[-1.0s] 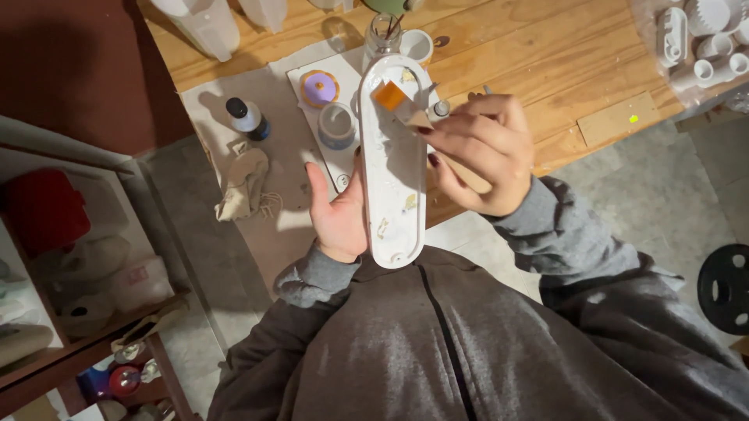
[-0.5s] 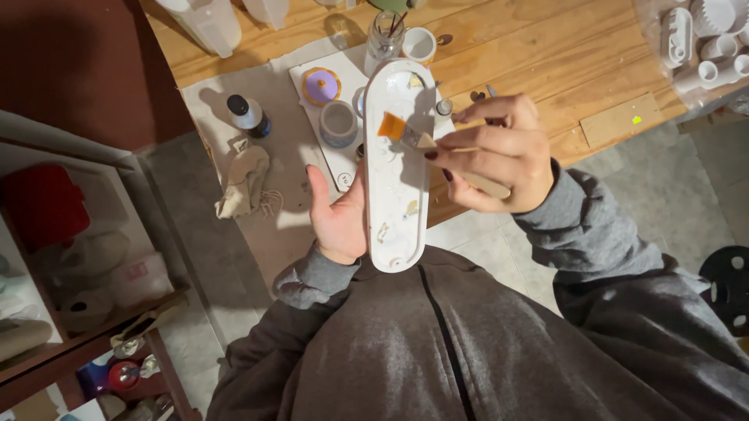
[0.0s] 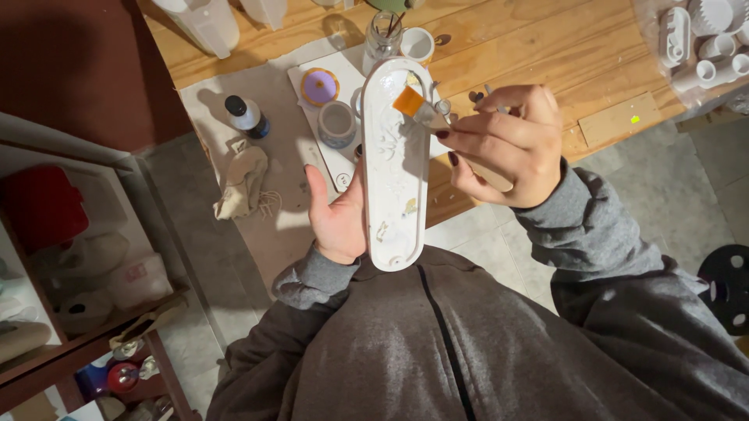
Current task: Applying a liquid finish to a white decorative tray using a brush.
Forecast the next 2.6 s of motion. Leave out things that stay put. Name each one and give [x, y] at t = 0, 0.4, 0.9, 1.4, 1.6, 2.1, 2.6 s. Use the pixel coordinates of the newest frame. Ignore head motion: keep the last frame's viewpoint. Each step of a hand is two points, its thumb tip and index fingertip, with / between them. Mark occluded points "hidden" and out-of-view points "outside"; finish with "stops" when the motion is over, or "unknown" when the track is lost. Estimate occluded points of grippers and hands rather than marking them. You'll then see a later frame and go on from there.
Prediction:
flat brush with orange bristles and wooden handle: [452, 137] [451, 160] [447, 173] [434, 182] [429, 155] [433, 221] [430, 233]
right hand: [462, 152]/[447, 139] [458, 166]/[449, 153] [447, 179]/[443, 167] [438, 190]/[431, 174] [438, 175]/[428, 158] [434, 232]/[426, 220] [430, 232]/[425, 215]

